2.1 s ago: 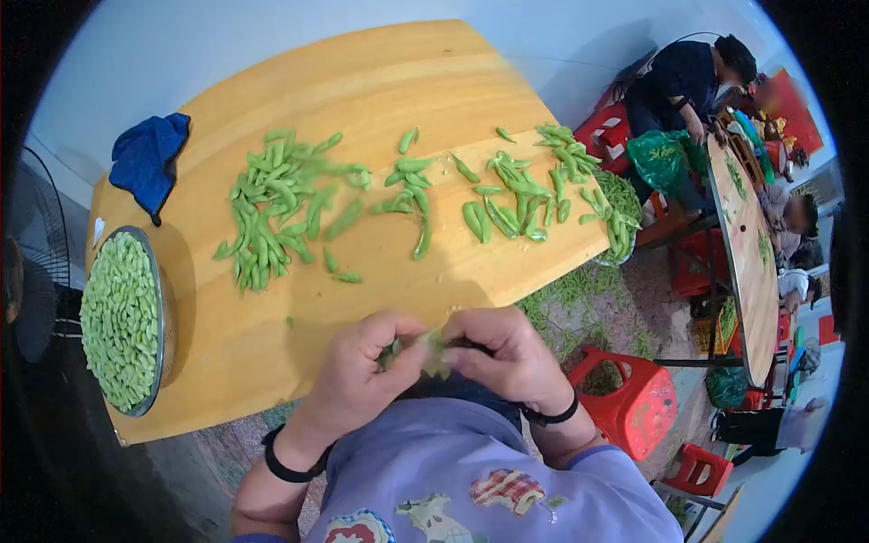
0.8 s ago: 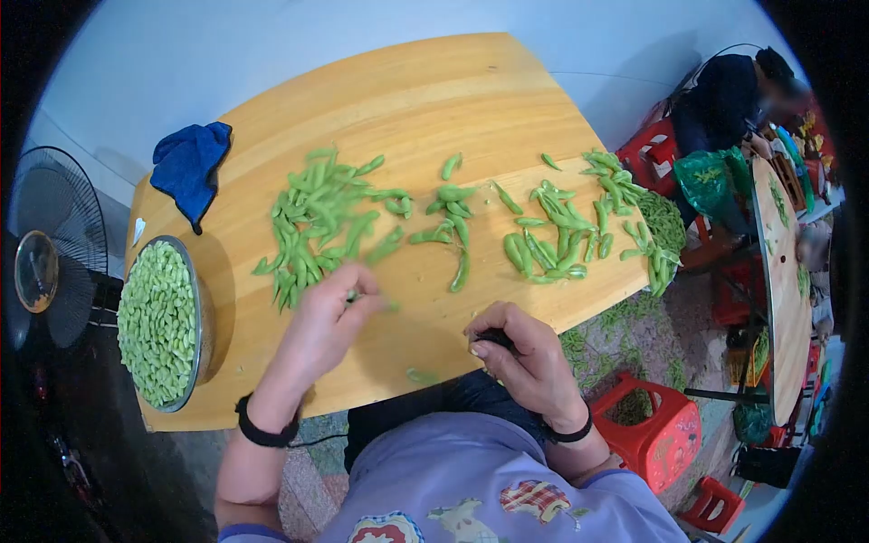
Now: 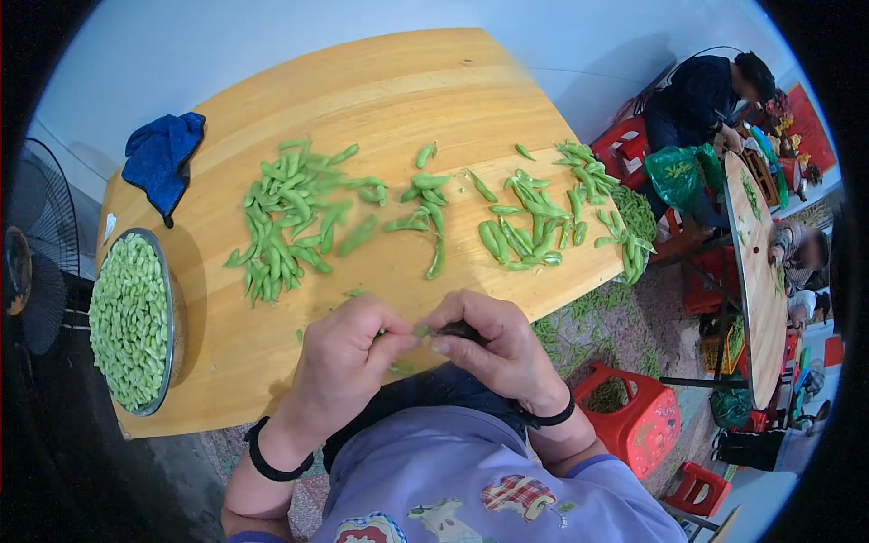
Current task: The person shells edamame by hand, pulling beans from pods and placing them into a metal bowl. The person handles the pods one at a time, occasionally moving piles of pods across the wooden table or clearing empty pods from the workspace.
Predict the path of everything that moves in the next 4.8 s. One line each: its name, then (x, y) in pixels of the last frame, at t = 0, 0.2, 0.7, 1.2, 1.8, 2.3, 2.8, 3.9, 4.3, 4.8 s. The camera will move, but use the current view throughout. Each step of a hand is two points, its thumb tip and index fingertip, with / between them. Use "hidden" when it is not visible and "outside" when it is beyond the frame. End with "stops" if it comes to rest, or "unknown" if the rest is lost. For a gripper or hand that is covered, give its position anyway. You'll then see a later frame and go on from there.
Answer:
small black shelling tool: (459, 330) (457, 334) (457, 332) (448, 341) (407, 342) hidden hidden (495, 324) (510, 312) (516, 276)
green edamame pod: (420, 331) (417, 335) (413, 349) (403, 351) (354, 353) (567, 287) hidden hidden hidden hidden
short green edamame pod: (356, 292) (356, 292) (356, 292) (356, 292) (356, 292) (356, 292) (356, 292) (443, 346) (462, 341) (485, 336)
handful of shelled beans: hidden hidden (385, 345) (366, 358) hidden hidden hidden hidden hidden hidden
left hand: (403, 336)/(395, 329) (400, 338)/(393, 333) (397, 348)/(397, 346) (402, 354)/(392, 337) (282, 356)/(282, 344) (117, 344)/(112, 323) (92, 364)/(81, 319) (422, 317)/(429, 307) (398, 232)/(398, 220) (467, 276)/(466, 283)
right hand: (434, 348)/(433, 329) (431, 349)/(432, 332) (435, 357)/(428, 342) (423, 356)/(428, 345) (390, 352)/(392, 342) (574, 287)/(571, 286) (593, 320)/(584, 316) (468, 332)/(470, 318) (487, 314)/(488, 304) (495, 286)/(492, 267)

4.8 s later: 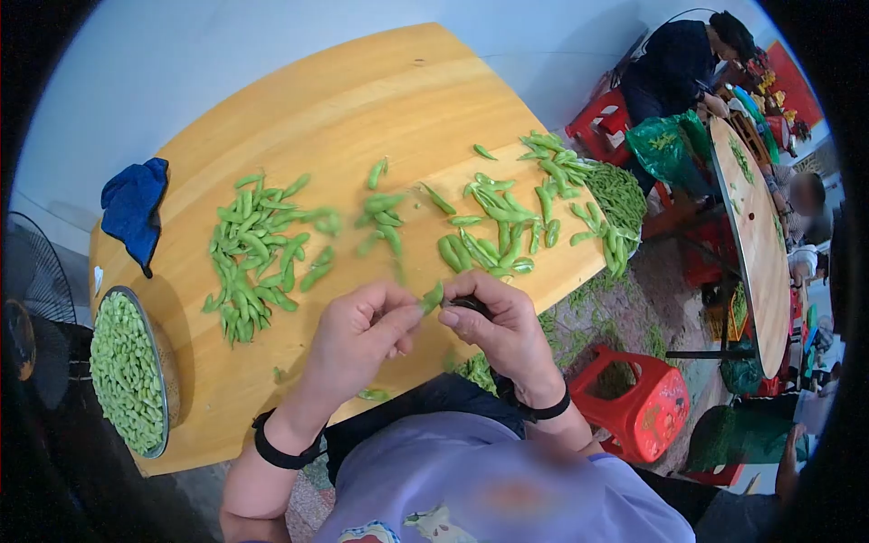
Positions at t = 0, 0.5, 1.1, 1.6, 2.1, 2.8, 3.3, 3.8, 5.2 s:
small black shelling tool: (468, 304) (468, 311) (487, 327) (472, 336) (474, 319) (487, 331) (468, 284) (498, 281) (492, 309)
green edamame pod: (430, 299) (437, 302) (442, 337) (439, 326) (435, 335) (450, 343) (431, 299) hidden hidden
left hand: (415, 310)/(416, 316) (415, 310)/(412, 315) (408, 328)/(426, 332) (422, 337)/(425, 324) (413, 331)/(424, 318) (433, 347)/(438, 328) (426, 331)/(422, 307) (381, 292)/(381, 300) (439, 305)/(434, 306)
right hand: (445, 317)/(442, 297) (442, 329)/(447, 311) (457, 361)/(458, 342) (448, 344)/(453, 333) (452, 331)/(450, 331) (464, 345)/(461, 344) (448, 291)/(449, 294) (476, 282)/(476, 254) (464, 322)/(462, 307)

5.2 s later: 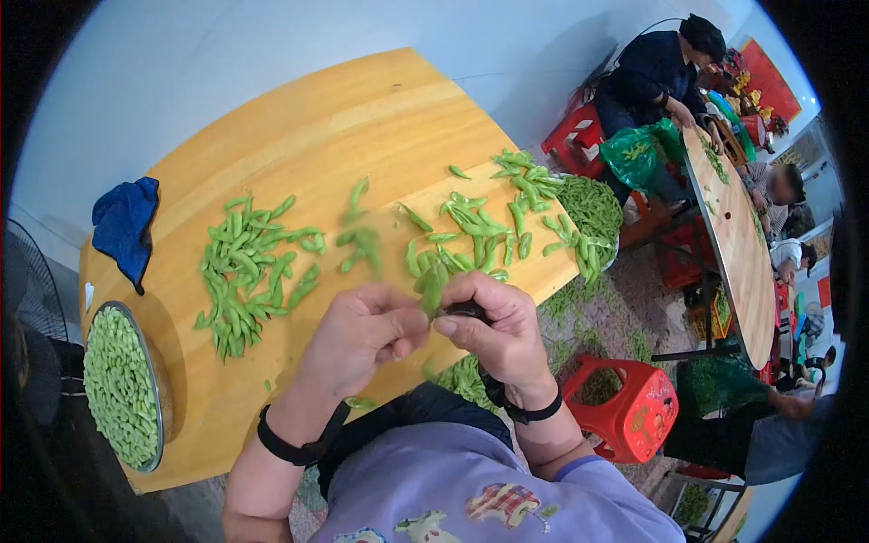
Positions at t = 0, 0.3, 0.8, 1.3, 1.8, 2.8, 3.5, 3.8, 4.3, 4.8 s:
small black shelling tool: (466, 311) (464, 317) (454, 326) (416, 347) (416, 353) (413, 333) (406, 326) (412, 318) (428, 308) (450, 340)
green edamame pod: (432, 289) (425, 311) (421, 313) (380, 355) (378, 364) (393, 363) (386, 343) (382, 329) (371, 309) hidden
long green edamame pod: hidden hidden hidden hidden hidden hidden hidden hidden (398, 308) (418, 366)
left hand: (418, 312)/(414, 313) (413, 328)/(416, 340) (392, 309)/(393, 320) (372, 319)/(371, 326) (384, 329)/(377, 340) (381, 347)/(376, 345) (375, 356)/(375, 344) (365, 335)/(360, 331) (373, 334)/(389, 337) (394, 371)/(387, 371)
right hand: (442, 324)/(439, 311) (435, 330)/(432, 315) (447, 324)/(440, 271) (401, 368)/(391, 354) (392, 368)/(397, 355) (398, 338)/(399, 351) (383, 332)/(391, 347) (391, 322)/(398, 332) (411, 313)/(398, 305) (434, 363)/(424, 342)

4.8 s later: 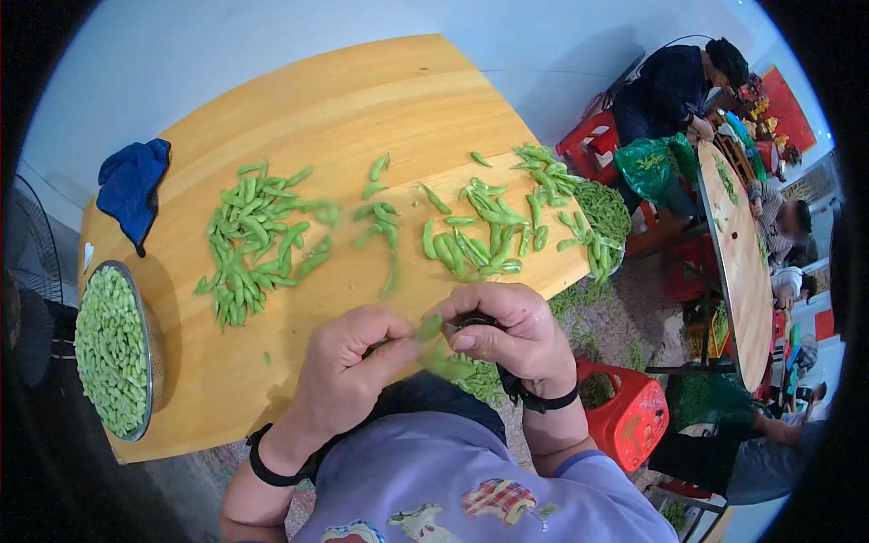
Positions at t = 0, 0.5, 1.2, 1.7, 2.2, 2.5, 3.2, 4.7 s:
small black shelling tool: (471, 320) (474, 322) (459, 325) (474, 325) (464, 336) (453, 340) (459, 352) (540, 246)
long green edamame pod: (434, 345) (436, 348) (412, 368) (436, 365) (433, 363) (418, 355) (417, 392) hidden
left hand: (409, 350)/(401, 349) (407, 343)/(397, 344) (400, 363)/(409, 369) (418, 366)/(411, 362) (409, 355)/(417, 364) (399, 343)/(398, 349) (418, 384)/(404, 371) (376, 157)/(361, 160)
right hand: (452, 343)/(443, 320) (451, 349)/(446, 326) (447, 349)/(435, 336) (435, 351)/(437, 336) (438, 353)/(444, 338) (435, 352)/(433, 337) (443, 370)/(437, 358) (515, 246)/(524, 230)

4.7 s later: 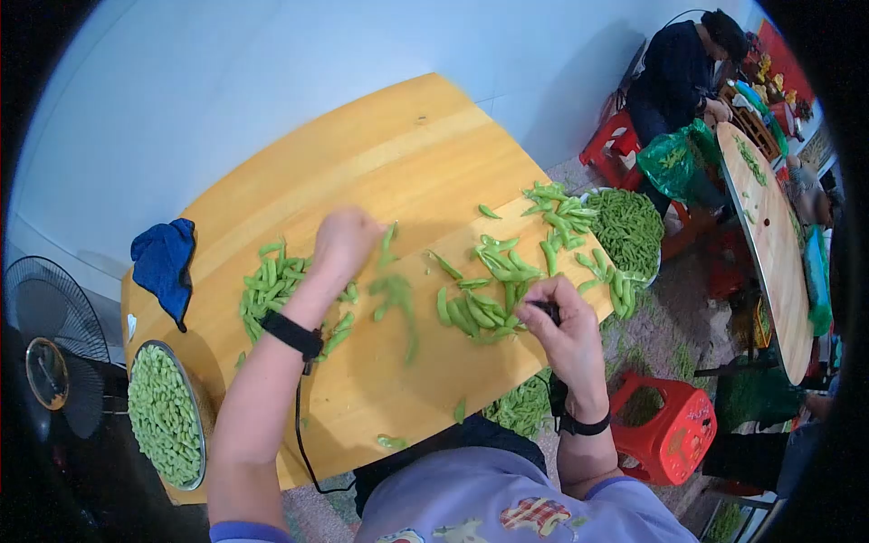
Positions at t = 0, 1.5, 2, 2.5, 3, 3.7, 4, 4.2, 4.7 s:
small black shelling tool: (546, 311) (449, 398) (443, 411) (454, 400) (437, 410) (540, 335) (520, 357) (506, 350) (477, 379)
green edamame pod: (388, 238) (411, 394) (410, 423) (418, 387) (414, 387) hidden hidden hidden hidden
green edamame pod: hidden (384, 269) (384, 269) (384, 269) (384, 269) (384, 269) (391, 265) (405, 285) (446, 369)
left hand: (382, 231)/(369, 235) (416, 380)/(394, 391) (404, 396)/(388, 401) (417, 393)/(413, 393) (412, 384)/(422, 376) (373, 266)/(370, 267) (388, 262)/(382, 258) (402, 276)/(400, 278) (435, 366)/(439, 355)
right hand: (520, 314)/(529, 295) (429, 413)/(431, 397) (431, 430)/(422, 419) (433, 411)/(433, 401) (434, 408)/(427, 397) (519, 338)/(529, 308) (501, 361)/(508, 341) (487, 358)/(482, 345) (458, 390)/(455, 372)

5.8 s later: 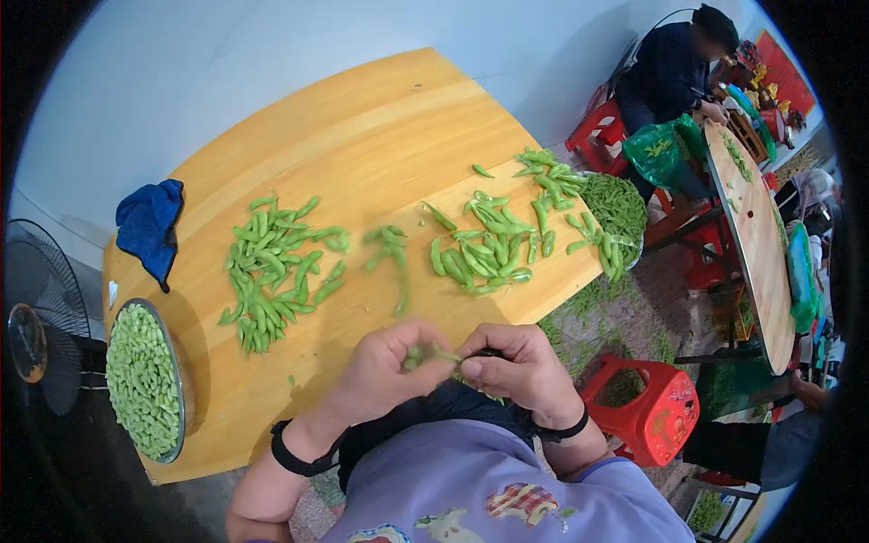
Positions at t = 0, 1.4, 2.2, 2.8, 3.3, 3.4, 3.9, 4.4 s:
small black shelling tool: (486, 354) (450, 318) (457, 351) (470, 335) (477, 338) (470, 335) hidden hidden
green edamame pod: hidden (402, 305) (419, 364) (428, 326) (427, 328) (436, 331) (451, 347) (447, 343)
left hand: (448, 369)/(448, 356) (401, 276)/(396, 279) (410, 339)/(405, 338) (427, 325)/(422, 336) (417, 330)/(414, 316) (423, 342)/(417, 325) (432, 366)/(440, 351) (428, 376)/(431, 359)
right hand: (464, 371)/(461, 369) (434, 332)/(437, 303) (440, 369)/(434, 363) (447, 348)/(449, 345) (452, 356)/(447, 308) (449, 347)/(442, 317) (463, 344)/(446, 345) (470, 330)/(452, 328)

